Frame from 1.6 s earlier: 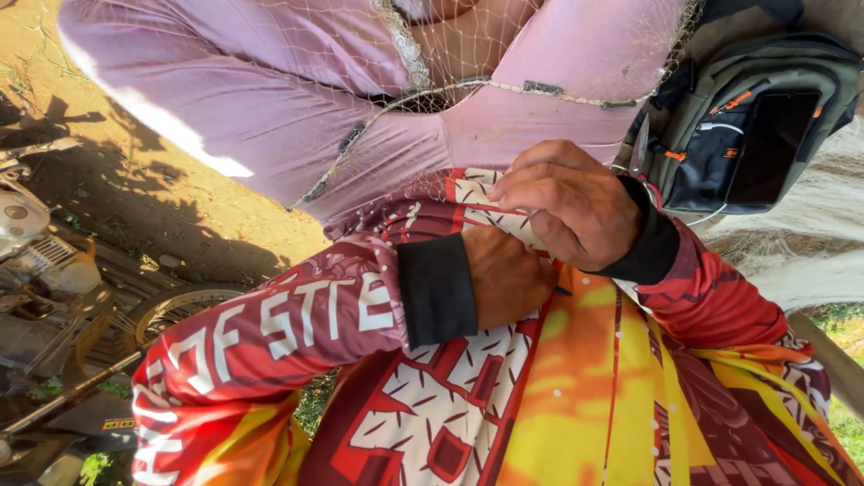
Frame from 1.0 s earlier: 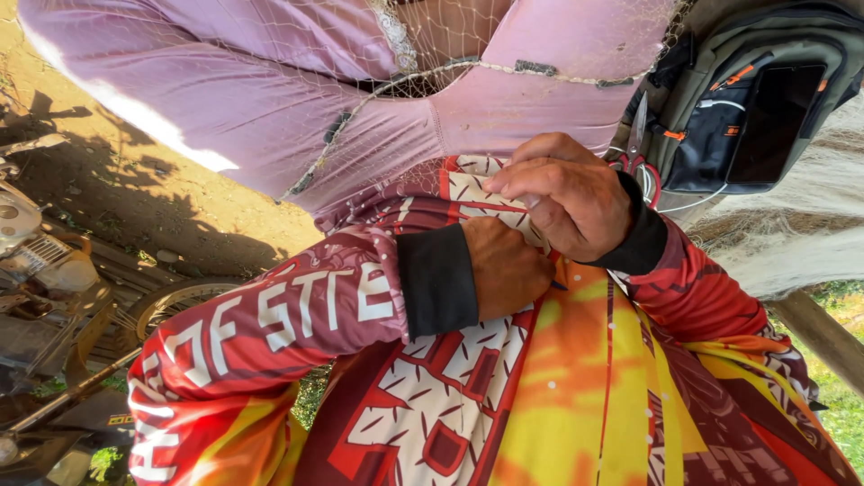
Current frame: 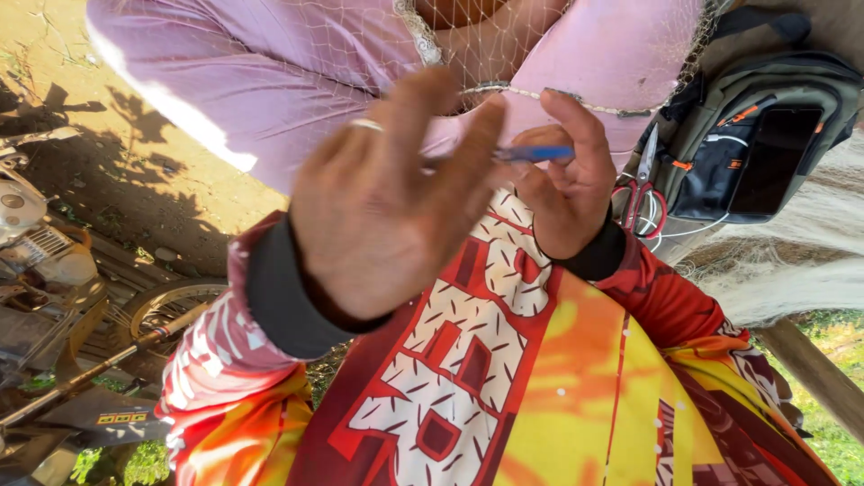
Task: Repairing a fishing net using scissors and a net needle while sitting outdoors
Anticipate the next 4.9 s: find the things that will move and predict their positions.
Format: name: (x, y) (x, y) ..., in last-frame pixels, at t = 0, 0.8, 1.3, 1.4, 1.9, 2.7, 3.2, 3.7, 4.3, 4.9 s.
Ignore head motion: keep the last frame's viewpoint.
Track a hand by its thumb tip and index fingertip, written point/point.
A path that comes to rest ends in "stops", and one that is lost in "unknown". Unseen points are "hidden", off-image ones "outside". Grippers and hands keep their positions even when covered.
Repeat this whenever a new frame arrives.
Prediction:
blue net needle: (506, 155) (466, 165) (456, 156) (457, 153) (481, 130) (348, 212) (391, 281) (422, 288) (482, 294) (500, 350)
left hand: (496, 165)/(506, 116) (434, 179)/(423, 147) (419, 175)/(407, 147) (419, 174)/(406, 149) (465, 172)/(444, 111) (337, 228)/(327, 186) (350, 291)/(370, 269) (383, 295)/(396, 281) (426, 290)/(432, 266) (495, 413)/(499, 398)
right hand: (520, 181)/(552, 100) (500, 167)/(541, 86) (487, 157)/(522, 76) (486, 157)/(516, 76) (465, 159)/(512, 93) (451, 136)/(454, 112) (433, 153)/(428, 159) (443, 184)/(444, 173) (417, 147)/(412, 136) (646, 116)/(644, 106)

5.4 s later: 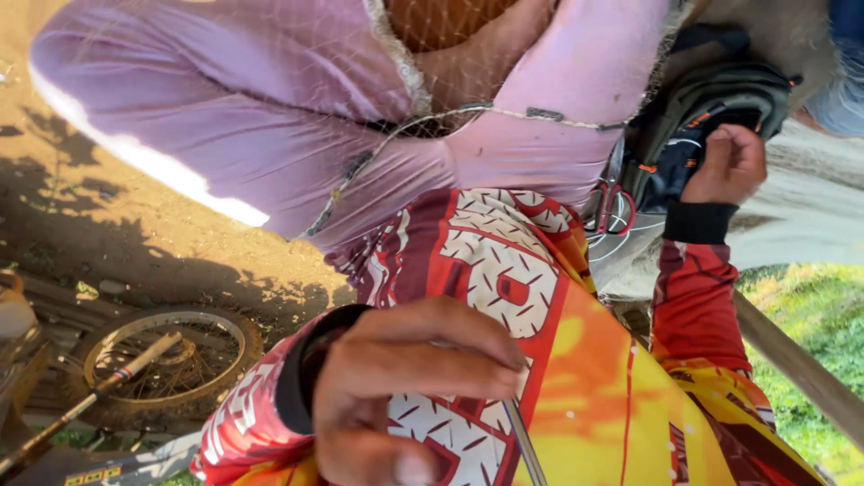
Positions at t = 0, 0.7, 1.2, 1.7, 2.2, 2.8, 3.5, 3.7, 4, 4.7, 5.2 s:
blue net needle: (522, 439) outside stops
red-handled scissors: (610, 186) (594, 180) (580, 187) (556, 161) (540, 164) (443, 279) (316, 292) (314, 287) (330, 279) (450, 395) (291, 268)
fishing net with weighted rope edge: (473, 74) (473, 74) (473, 74) (473, 74) (473, 74) (473, 74) (420, 124) (416, 135) (427, 127) (414, 144) (414, 157)
left hand: (428, 460)/(503, 386) (401, 222)/(408, 227) (406, 238)/(407, 236) (489, 238)/(499, 184) (499, 226)/(496, 180) (399, 305)/(439, 252) (318, 324)/(316, 279) (301, 312)/(313, 269) (387, 305)/(354, 247) (464, 334)/(469, 298) (339, 292)/(310, 255)
right hand: (721, 134)/(720, 133) (596, 166)/(609, 162) (605, 165)/(611, 170) (571, 134)/(535, 135) (533, 140)/(535, 133) (551, 152)/(521, 161) (372, 208)/(369, 198) (376, 214)/(375, 202) (370, 178)/(368, 170) (378, 193)/(379, 184) (389, 193)/(385, 188)

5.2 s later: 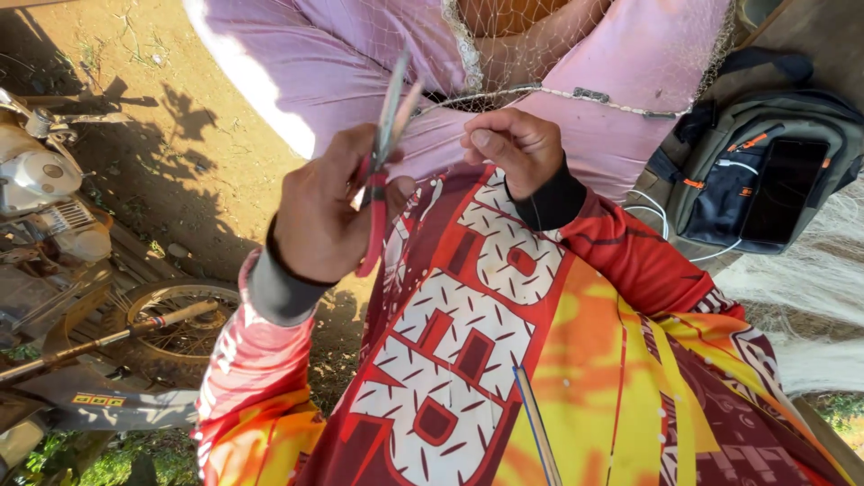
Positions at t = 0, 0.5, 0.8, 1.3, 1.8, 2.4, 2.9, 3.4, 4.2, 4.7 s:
red-handled scissors: (379, 155) (412, 170) (423, 160) (422, 163) (433, 153) (413, 186) (430, 173) (403, 180) (358, 162) (390, 165)
left hand: (417, 192)/(401, 143) (390, 204)/(401, 165) (398, 193)/(407, 160) (398, 195)/(408, 159) (409, 184)/(419, 147) (411, 217)/(414, 186) (431, 202)/(430, 172) (391, 208)/(402, 169) (359, 197)/(369, 166) (383, 194)/(392, 165)
right hand: (473, 135)/(469, 130) (473, 131)/(477, 125) (472, 133)/(477, 132) (475, 132)/(481, 128) (474, 136)/(481, 136) (480, 122)/(481, 123) (483, 120)/(483, 121) (488, 117)/(486, 114) (489, 82)/(470, 39) (467, 115)/(462, 110)

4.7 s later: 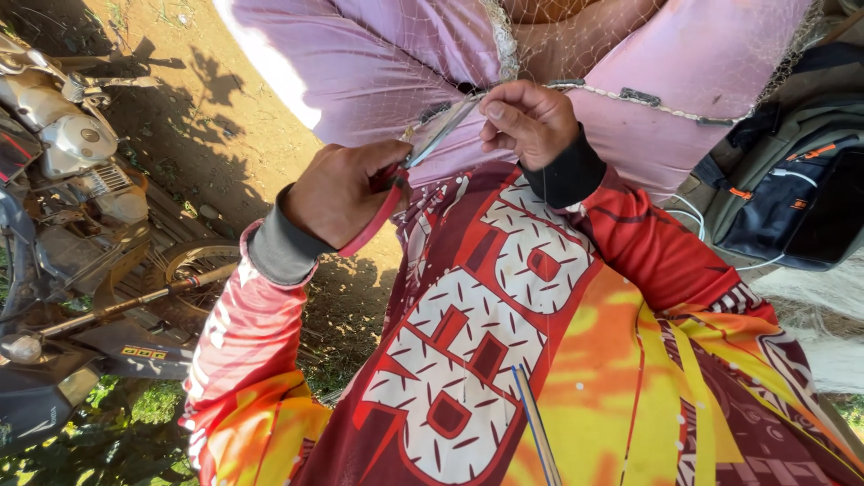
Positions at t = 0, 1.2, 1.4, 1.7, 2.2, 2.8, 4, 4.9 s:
red-handled scissors: (409, 162) (401, 157) (411, 152) (422, 161) (438, 152) (446, 143) (387, 154) (423, 199)
fishing net with weighted rope edge: (547, 54) (551, 50) (551, 55) (553, 60) (550, 59) (552, 61) (549, 54) (530, 59)
left hand: (401, 191)/(412, 162) (386, 181)/(393, 160) (394, 171)/(401, 158) (397, 183)/(412, 157) (412, 182)/(419, 156) (412, 170)/(427, 139) (379, 182)/(396, 143) (411, 233)/(437, 198)
right hand: (494, 110)/(489, 105) (500, 92)/(491, 72) (493, 108)/(493, 106) (498, 129)/(494, 123) (495, 131)/(496, 122) (502, 129)/(503, 119) (570, 89)/(559, 93) (511, 111)/(504, 109)

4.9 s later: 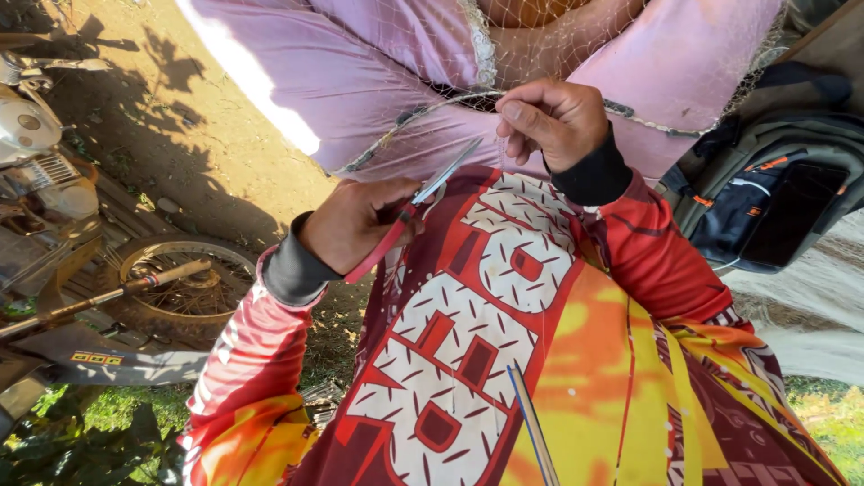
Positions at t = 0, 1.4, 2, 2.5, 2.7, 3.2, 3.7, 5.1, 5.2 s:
red-handled scissors: (420, 197) (460, 170) (368, 186) (393, 187) (394, 187) (420, 199) (419, 196) (402, 168) (407, 161)
left hand: (407, 233)/(434, 196) (462, 199)/(462, 163) (376, 220)/(389, 190) (391, 226)/(407, 181) (392, 226)/(409, 185) (411, 235)/(436, 199) (412, 235)/(437, 197) (381, 195)/(399, 149) (389, 191)/(405, 141)
right hand: (511, 109)/(503, 107) (499, 135)/(500, 141) (518, 109)/(521, 64) (470, 114)/(472, 84) (489, 110)/(490, 106) (518, 99)/(512, 103) (512, 108)/(503, 122) (497, 113)/(490, 113) (501, 116)/(495, 115)

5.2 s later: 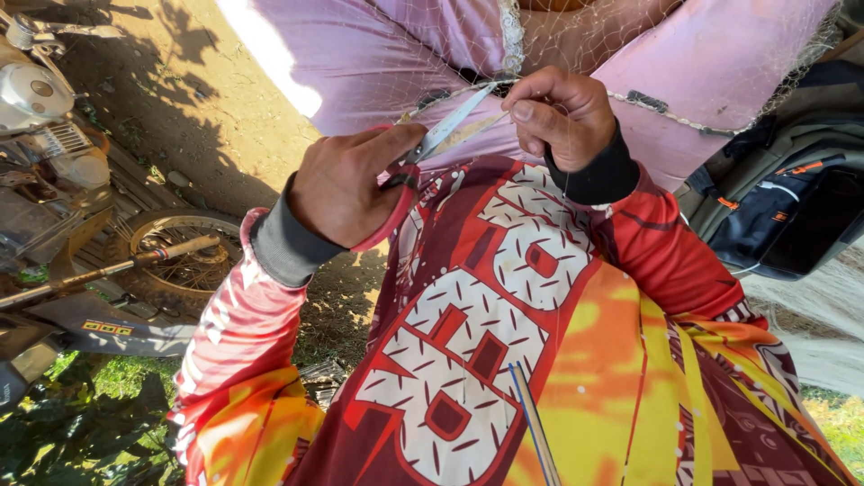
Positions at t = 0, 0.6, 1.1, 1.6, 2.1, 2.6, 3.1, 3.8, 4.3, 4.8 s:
red-handled scissors: (421, 151) (483, 121) (478, 115) (433, 175) (450, 171) (414, 167) (414, 167) (432, 169) stops
left hand: (402, 182)/(421, 130) (485, 156)/(493, 93) (458, 142)/(480, 83) (412, 203)/(431, 148) (425, 200)/(444, 149) (395, 181)/(410, 134) (395, 181)/(405, 137) (413, 194)/(428, 144) (417, 198)/(433, 147) (408, 199)/(426, 146)
right hand: (521, 109)/(514, 108) (504, 144)/(504, 132) (510, 147)/(511, 142) (517, 147)/(514, 143) (523, 150)/(515, 133) (515, 145)/(516, 142) (513, 144)/(512, 139) (497, 141)/(502, 135) stops

